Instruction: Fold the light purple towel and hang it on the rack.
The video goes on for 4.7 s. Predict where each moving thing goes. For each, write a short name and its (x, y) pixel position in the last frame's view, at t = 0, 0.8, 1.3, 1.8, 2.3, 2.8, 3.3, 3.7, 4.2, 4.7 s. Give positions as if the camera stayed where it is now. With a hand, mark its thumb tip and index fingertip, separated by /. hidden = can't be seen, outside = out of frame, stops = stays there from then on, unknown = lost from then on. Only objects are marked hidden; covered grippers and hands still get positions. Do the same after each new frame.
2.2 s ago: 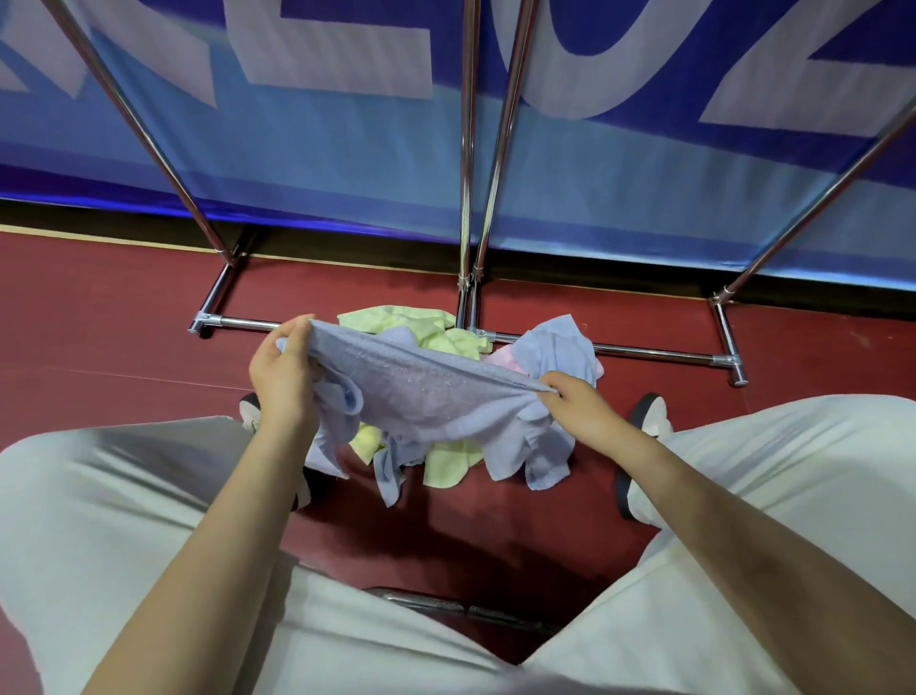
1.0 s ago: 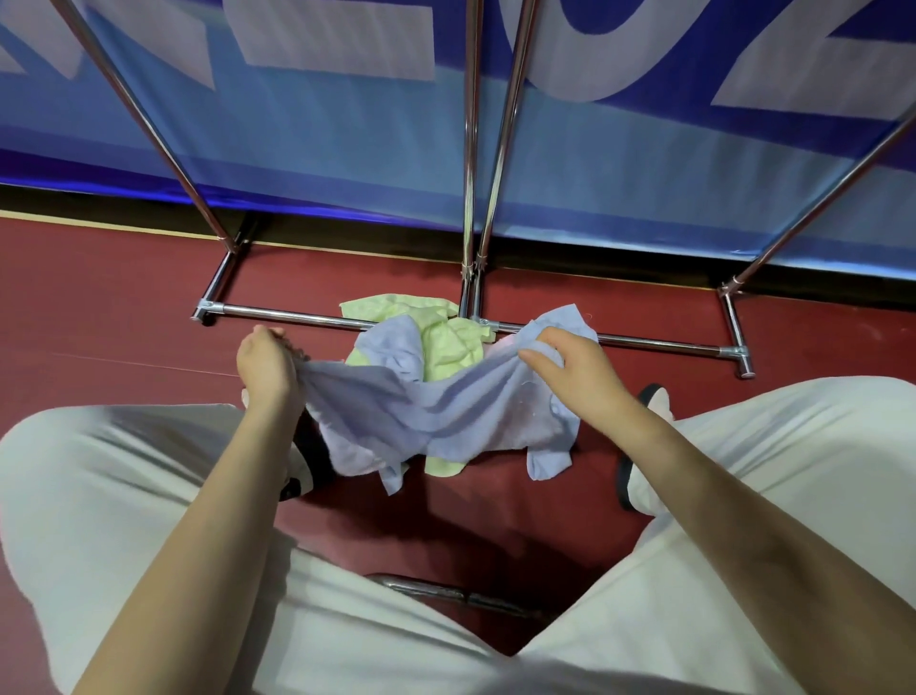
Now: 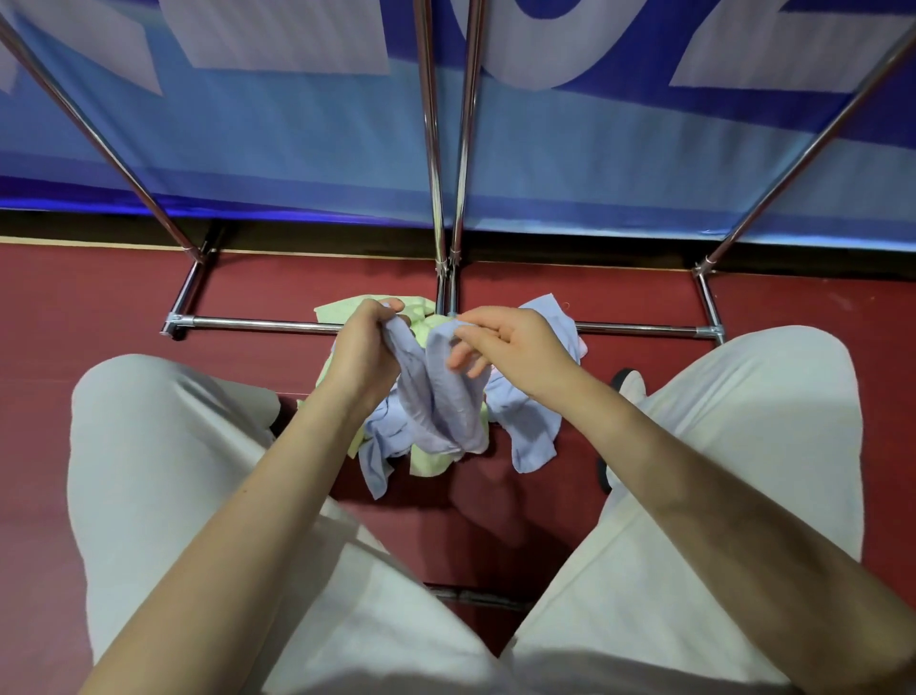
light purple towel: (439, 394) (458, 385) (462, 383) (477, 400) (464, 389) (465, 396) (456, 379) (445, 385) (377, 400) (358, 406)
left hand: (393, 317)/(400, 313) (448, 301)/(465, 300) (438, 325)/(444, 323) (449, 326)/(460, 339) (450, 313)/(467, 315) (446, 311)/(470, 307) (444, 304)/(460, 300) (413, 299)/(424, 297) (267, 293)/(276, 293) (236, 310)/(246, 306)
right hand: (460, 330)/(447, 337) (468, 310)/(475, 318) (478, 317)/(491, 324) (502, 324)/(506, 330) (487, 318)/(474, 318) (463, 303)/(464, 307) (459, 297)/(462, 302) (446, 331)/(450, 311) (454, 410)/(482, 421) (466, 398)/(488, 404)

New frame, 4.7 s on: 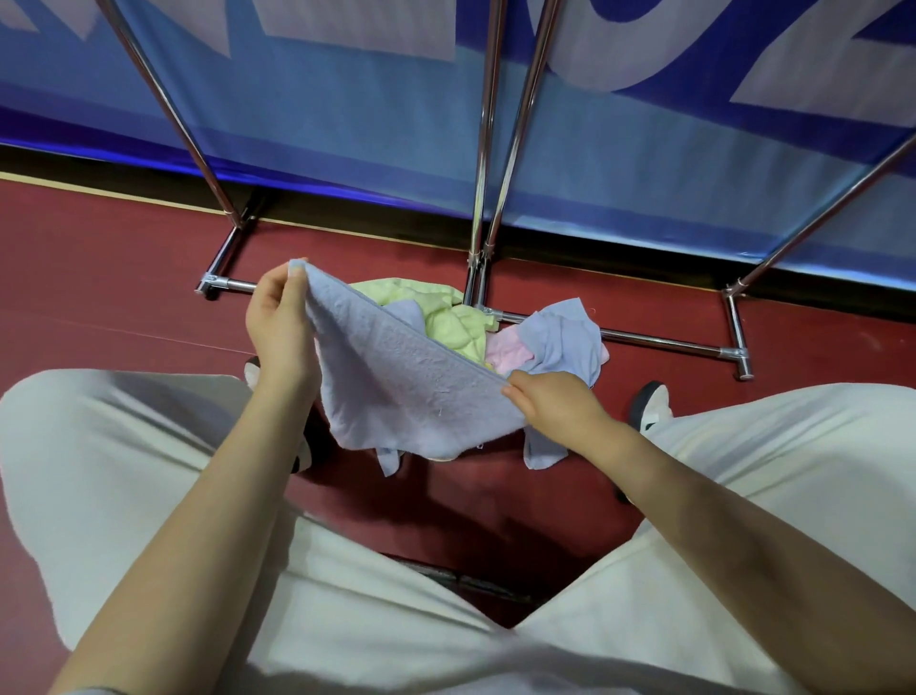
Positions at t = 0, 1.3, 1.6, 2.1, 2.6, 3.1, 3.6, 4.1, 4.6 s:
light purple towel: (398, 375) (416, 292) (463, 304) (489, 328) (494, 324) (502, 339) (491, 370) (486, 350) (504, 400)
left hand: (298, 267)/(307, 265) (327, 226)/(337, 218) (322, 243)/(334, 239) (356, 274)/(365, 278) (389, 293)/(390, 299) (473, 296)/(486, 297) (471, 292)/(486, 284) (470, 301)/(483, 289) (505, 314)/(521, 307)
right hand: (500, 381)/(518, 391) (548, 330)/(561, 340) (594, 295)/(600, 300) (621, 298)/(631, 319) (604, 304)/(597, 314) (543, 302)/(538, 318) (516, 308)/(497, 293) (507, 308)/(504, 312) (523, 313)/(523, 317)

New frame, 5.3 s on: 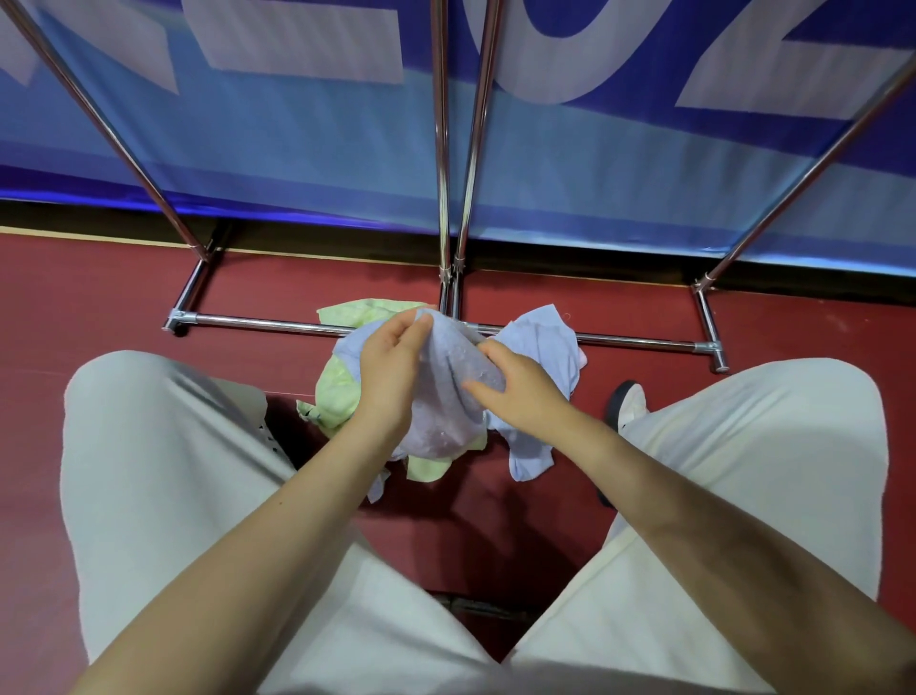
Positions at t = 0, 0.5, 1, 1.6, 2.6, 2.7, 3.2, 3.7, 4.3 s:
light purple towel: (444, 390) (441, 375) (448, 347) (457, 343) (458, 333) (452, 333) (465, 380) (478, 389) (449, 336)
left hand: (425, 316)/(438, 322) (409, 311)/(419, 303) (412, 306)/(427, 298) (384, 291)/(394, 283) (430, 299)/(436, 292) (426, 301)/(434, 295) (441, 308)/(454, 304) (460, 325)/(465, 314) (421, 277)/(435, 266)
right hand: (467, 380)/(471, 365) (478, 347)/(484, 314) (481, 349)/(501, 359) (502, 302)/(501, 300) (453, 302)/(463, 328) (462, 307)/(455, 324) (460, 315)/(477, 310) (479, 312)/(488, 326) (438, 386)/(445, 380)

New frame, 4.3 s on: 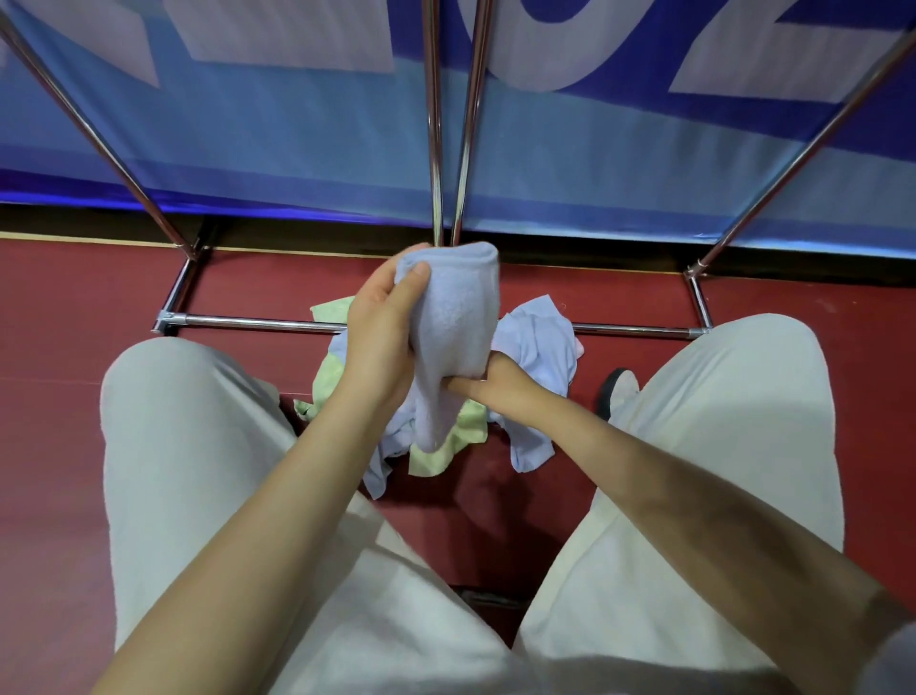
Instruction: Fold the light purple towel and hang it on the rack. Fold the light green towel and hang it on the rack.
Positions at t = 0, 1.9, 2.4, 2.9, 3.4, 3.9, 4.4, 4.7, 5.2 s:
light purple towel: (454, 330) outside outside outside outside outside hidden hidden hidden
light green towel: (452, 437) (452, 437) (452, 437) (452, 437) (452, 437) (452, 437) (452, 437) (452, 437) (429, 308)
left hand: (427, 270)/(440, 258) outside outside outside outside outside (391, 326)/(406, 331) (365, 378)/(371, 384) (436, 374)/(433, 370)
right hand: (443, 380)/(449, 374) outside outside outside outside outside (462, 369)/(453, 376) (455, 391)/(450, 399) (456, 395)/(464, 401)

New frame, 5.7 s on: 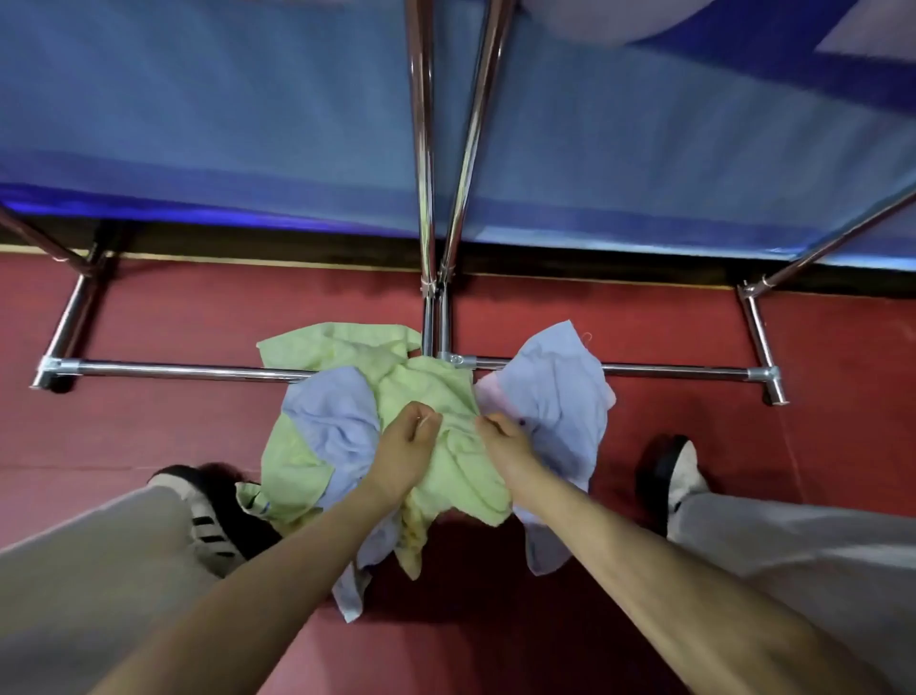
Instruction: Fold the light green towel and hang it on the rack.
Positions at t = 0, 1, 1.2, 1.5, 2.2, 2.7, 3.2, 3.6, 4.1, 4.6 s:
light green towel: (451, 441) outside outside outside (500, 665) outside outside outside outside outside
left hand: (431, 417)/(432, 431) (498, 550)/(523, 583) (533, 650)/outside (346, 558)/(369, 523) (250, 533)/(268, 500) (474, 589)/(502, 530) (539, 666)/outside (204, 537)/(234, 550) (34, 565)/(7, 620) (534, 666)/(549, 661)
right hand: (471, 417)/(467, 421) (620, 596)/outside (599, 593)/(605, 640) (533, 622)/(582, 687) (744, 556)/(672, 482) (590, 650)/(608, 665) (564, 629)/(581, 638) (537, 609)/(594, 669) (578, 654)/(610, 671) (580, 649)/(584, 678)

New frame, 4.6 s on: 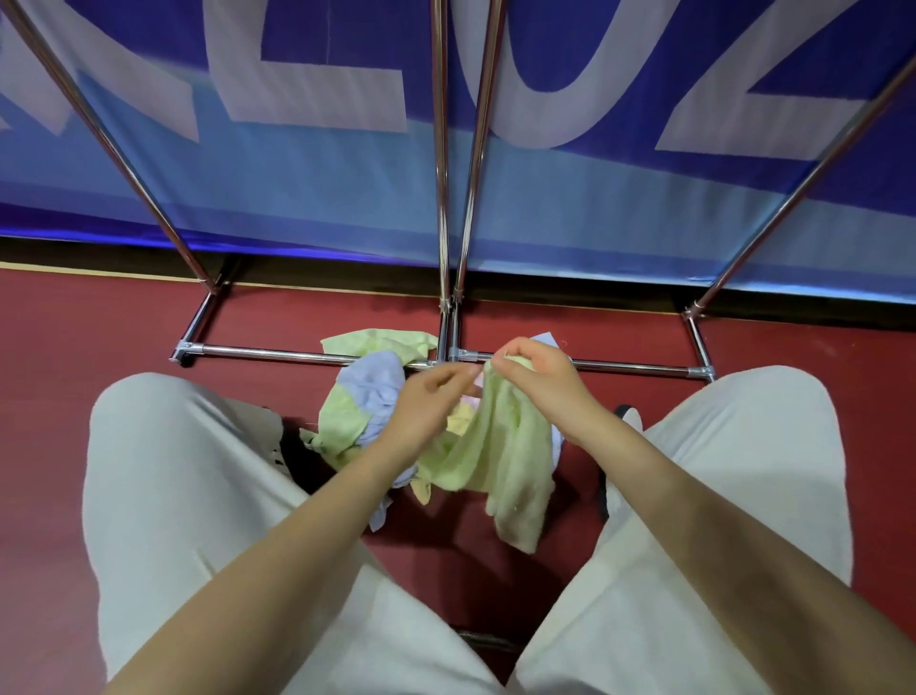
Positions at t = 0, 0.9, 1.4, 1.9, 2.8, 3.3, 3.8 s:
light green towel: (501, 451) (461, 412) (424, 412) (426, 441) (451, 410) (475, 430) (452, 415)
left hand: (474, 365)/(483, 372) (362, 325)/(367, 337) (289, 348)/(291, 362) (279, 369)/(283, 374) (404, 348)/(408, 351) (444, 346)/(451, 370) (446, 350)/(453, 354)
right hand: (493, 359)/(494, 366) (503, 391)/(522, 408) (537, 408)/(563, 428) (528, 371)/(516, 358) (497, 360)/(472, 353) (487, 352)/(501, 382) (486, 347)/(486, 376)

